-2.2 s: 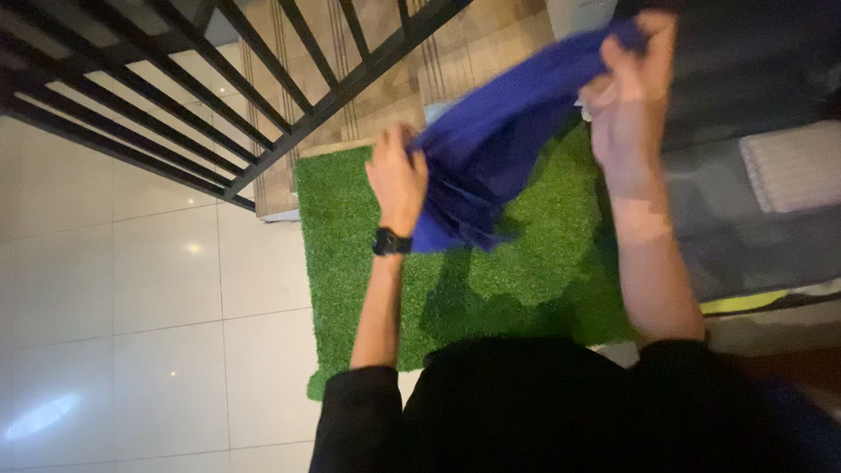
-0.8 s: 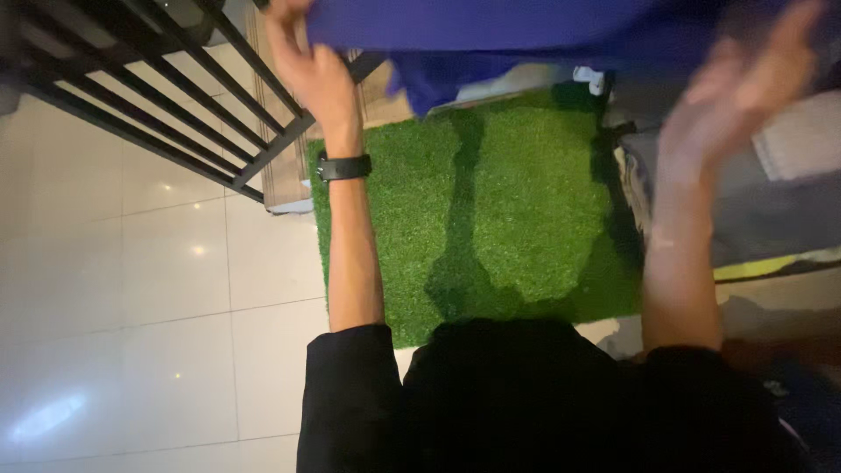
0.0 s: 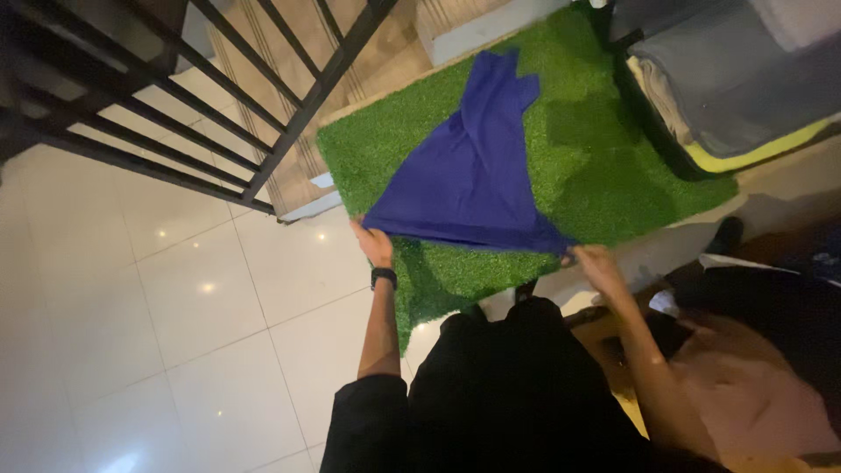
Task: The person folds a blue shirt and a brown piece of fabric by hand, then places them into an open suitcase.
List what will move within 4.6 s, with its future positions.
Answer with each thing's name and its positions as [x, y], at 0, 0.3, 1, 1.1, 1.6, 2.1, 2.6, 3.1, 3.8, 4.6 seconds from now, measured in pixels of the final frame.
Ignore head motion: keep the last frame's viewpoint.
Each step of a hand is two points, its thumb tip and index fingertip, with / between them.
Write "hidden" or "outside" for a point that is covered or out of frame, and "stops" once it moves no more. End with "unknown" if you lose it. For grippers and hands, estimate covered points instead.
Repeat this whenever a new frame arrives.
blue shirt: [470, 177] [501, 136] [493, 178] [483, 196] [492, 197] [485, 218] [464, 199] [469, 189] [477, 221] [476, 226]
left hand: [368, 225]/[357, 212] [401, 130]/[400, 122] [332, 104]/[325, 95] [330, 142]/[318, 128] [391, 251]/[380, 253] [378, 280]/[351, 276] [371, 176]/[366, 162] [356, 178]/[344, 166] [390, 275]/[361, 268] [377, 304]/[369, 306]
right hand: [572, 250]/[565, 262] [634, 121]/[635, 121] [429, 315]/[424, 272] [438, 320]/[429, 291] [581, 239]/[609, 238] [615, 242]/[634, 222] [515, 139]/[517, 129] [515, 118]/[523, 100] [487, 237]/[488, 208] [446, 313]/[439, 305]

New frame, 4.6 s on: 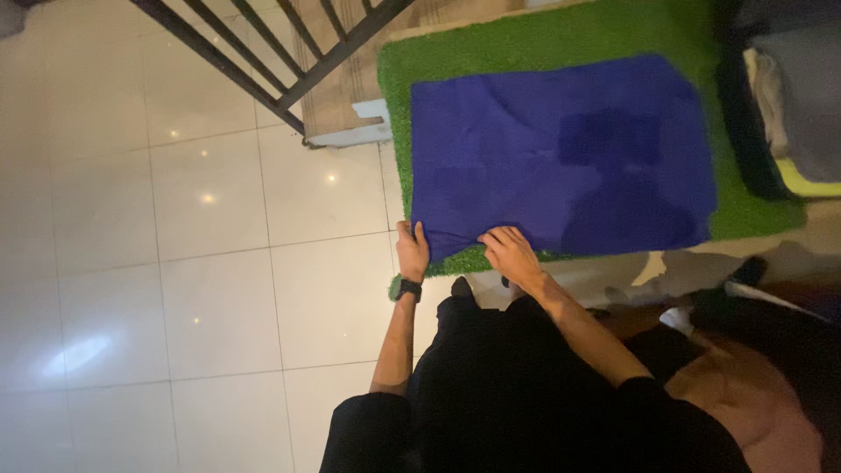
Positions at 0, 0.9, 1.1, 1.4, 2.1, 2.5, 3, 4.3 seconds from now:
blue shirt: [559, 160] [576, 153] [589, 145] [625, 126] [593, 149] [589, 157] outside [576, 107]
left hand: [419, 220]/[410, 220] [401, 215]/[399, 221] [404, 206]/[403, 219] [408, 158]/[403, 168] [451, 247]/[442, 253] [444, 251]/[447, 256] outside [444, 171]/[430, 153]
right hand: [490, 246]/[484, 237] [625, 246]/[630, 230] [710, 209]/[715, 196] [818, 131]/[828, 124] [767, 181]/[760, 175] [746, 181]/[740, 175] outside [626, 175]/[627, 156]

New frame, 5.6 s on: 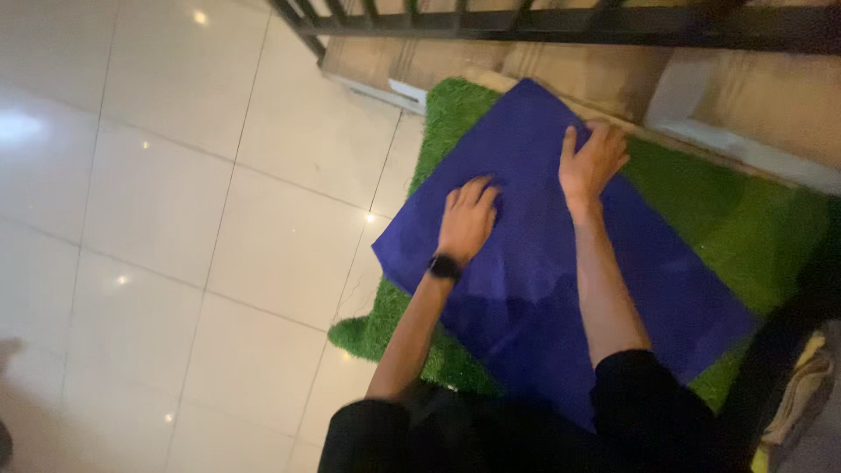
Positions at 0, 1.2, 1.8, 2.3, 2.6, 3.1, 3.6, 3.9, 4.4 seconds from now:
blue shirt: [545, 256] [572, 277] [593, 265] [605, 262] [598, 255] [600, 257] [604, 282] [601, 288] [594, 290]
left hand: [490, 210]/[493, 189] [572, 189]/[583, 127] [691, 297]/[746, 280] [699, 313]/[757, 284] [606, 313]/[635, 293] [523, 315]/[545, 293] [456, 252]/[454, 222] [435, 235]/[433, 234] [407, 231]/[402, 224]
right hand: [569, 130]/[590, 127] [764, 277]/[759, 294] [765, 320]/[803, 309] [741, 324]/[794, 334] [645, 345]/[689, 341] [543, 321]/[572, 309] [528, 360]/[568, 354] [569, 402]/[609, 428] [595, 436]/[591, 421]

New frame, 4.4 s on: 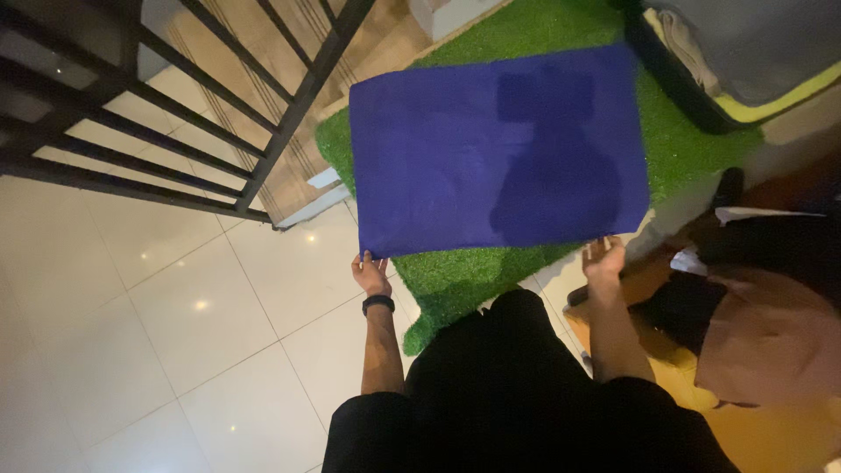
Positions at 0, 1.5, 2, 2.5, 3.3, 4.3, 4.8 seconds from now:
blue shirt: [499, 151] [424, 166] [429, 163] [414, 178] [502, 176] [497, 220] [492, 208]
left hand: [365, 247]/[359, 247] [472, 229]/[482, 229] [496, 235]/[495, 237] [493, 239]/[490, 239] [409, 231]/[409, 236] [401, 214]/[392, 215] [389, 161]/[386, 168]
right hand: [614, 230]/[605, 227] [494, 207]/[499, 197] [494, 123]/[496, 113] [449, 87]/[452, 83] [600, 233]/[595, 247] [571, 183]/[580, 174] [585, 150]/[590, 154]

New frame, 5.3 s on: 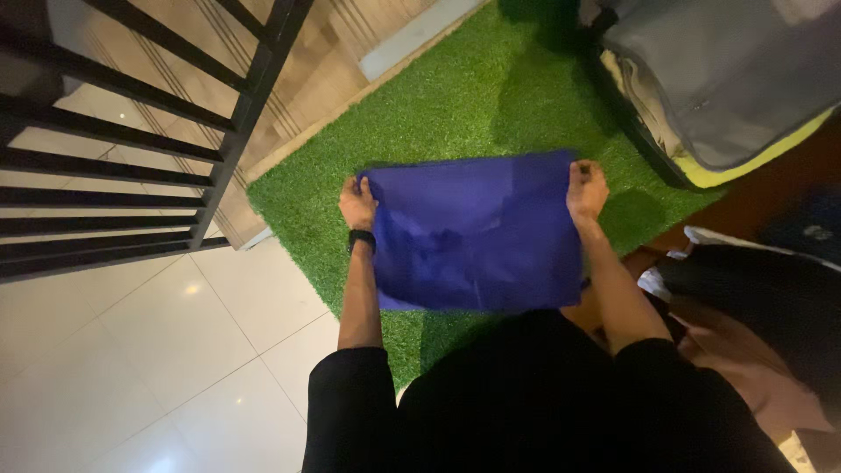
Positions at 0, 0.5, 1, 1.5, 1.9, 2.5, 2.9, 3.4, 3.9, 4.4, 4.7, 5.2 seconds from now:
blue shirt: [473, 233] [471, 234] [474, 235] [474, 232] [477, 236] [471, 232] [470, 229] [465, 215] [483, 199] [484, 206] [486, 206] [490, 193]
left hand: [366, 178]/[362, 181] [407, 248]/[396, 225] [458, 293]/[436, 251] [461, 306]/[430, 253] [459, 312]/[429, 253] [488, 283]/[499, 255] [501, 286]/[516, 248] [557, 176]/[562, 150] [532, 123]/[529, 109] [563, 146]/[577, 139] [573, 141]/[580, 136] [552, 165]/[564, 152]
right hand: [574, 164]/[578, 164] [573, 210]/[585, 203] [575, 238]/[585, 234] [566, 256]/[582, 252] [568, 264]/[584, 261] [559, 242]/[574, 240] [563, 233]/[572, 236] [558, 230]/[569, 233] [569, 177]/[575, 183] [575, 218]/[587, 220] [593, 218]/[596, 234] [563, 214]/[587, 207]

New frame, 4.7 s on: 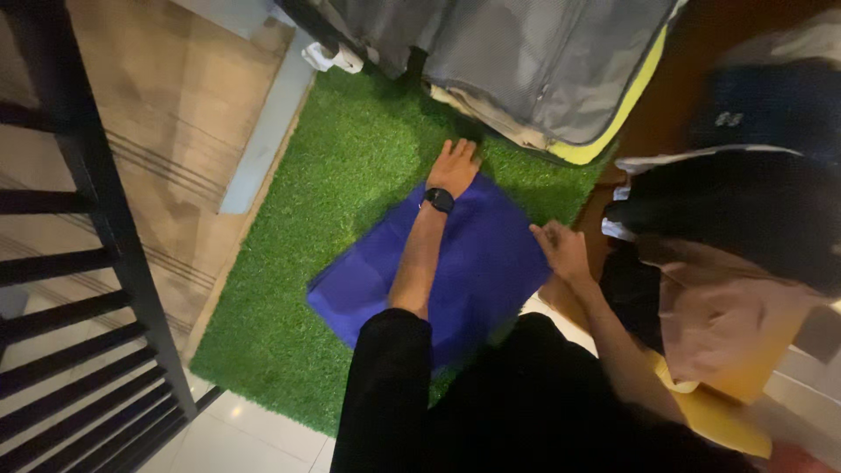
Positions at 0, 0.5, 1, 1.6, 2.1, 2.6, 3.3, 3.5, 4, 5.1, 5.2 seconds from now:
blue shirt: [436, 272] [429, 268] [431, 270] [431, 271] [439, 276] [461, 280] [445, 287] [442, 287] [429, 290] [394, 339] [404, 333]
left hand: [472, 166]/[476, 156] [465, 209]/[467, 192] [404, 238]/[382, 215] [413, 314]/[395, 292] [436, 368]/[399, 346] [460, 368]/[427, 367] [434, 393]/[426, 400] [434, 391]/[431, 392] [432, 394]/[430, 397] [397, 434]/[395, 437] [418, 436]/[404, 440]
right hand: [532, 229]/[544, 239] [502, 248]/[518, 228] [453, 371]/[437, 338] [441, 424]/[417, 405] [529, 310]/[542, 272] [588, 285]/[583, 248] [391, 291]/[386, 287] [344, 297]/[340, 287] [332, 295]/[318, 280] [299, 319]/[289, 319] [311, 297]/[306, 297]

